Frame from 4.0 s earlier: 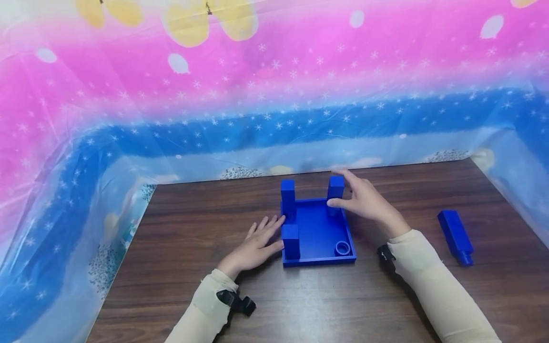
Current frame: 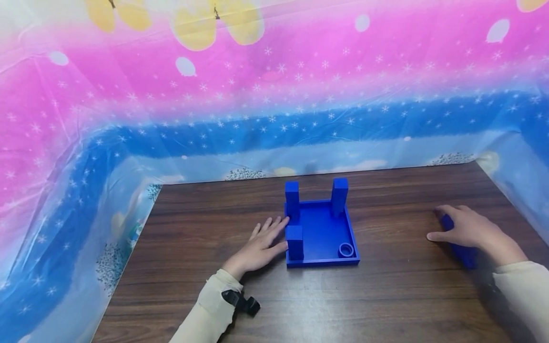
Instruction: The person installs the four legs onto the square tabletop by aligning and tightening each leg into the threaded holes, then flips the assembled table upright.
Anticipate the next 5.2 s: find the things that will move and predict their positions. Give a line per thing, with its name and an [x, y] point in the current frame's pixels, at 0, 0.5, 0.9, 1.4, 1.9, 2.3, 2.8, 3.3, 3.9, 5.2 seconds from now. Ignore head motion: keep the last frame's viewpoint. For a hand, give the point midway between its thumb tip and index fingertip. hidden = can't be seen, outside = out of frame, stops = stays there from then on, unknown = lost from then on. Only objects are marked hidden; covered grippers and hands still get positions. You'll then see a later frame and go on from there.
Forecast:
blue square table leg: [460, 241] [460, 241] [459, 241] [456, 241] [451, 243] [447, 241] [450, 232] [440, 215] [425, 206] [369, 213]
right hand: [421, 220] [421, 222] [423, 225] [422, 225] [421, 224] [421, 220] [421, 209] [414, 196] [404, 187] [351, 200]

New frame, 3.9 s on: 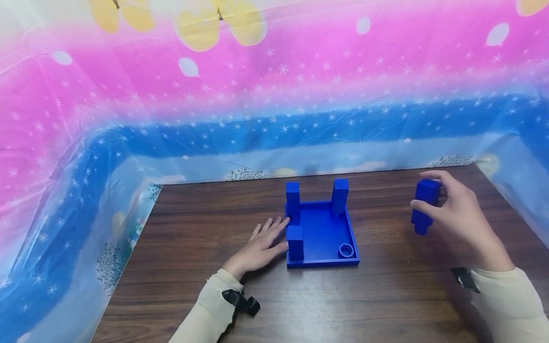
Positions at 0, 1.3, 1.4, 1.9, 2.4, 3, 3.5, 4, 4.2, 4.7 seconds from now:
blue square table leg: [425, 205] [370, 211] [367, 213] [353, 229] [349, 236] stops
right hand: [404, 188] [351, 200] [349, 203] [335, 219] [331, 225] [332, 232] [334, 232] [339, 232] stops

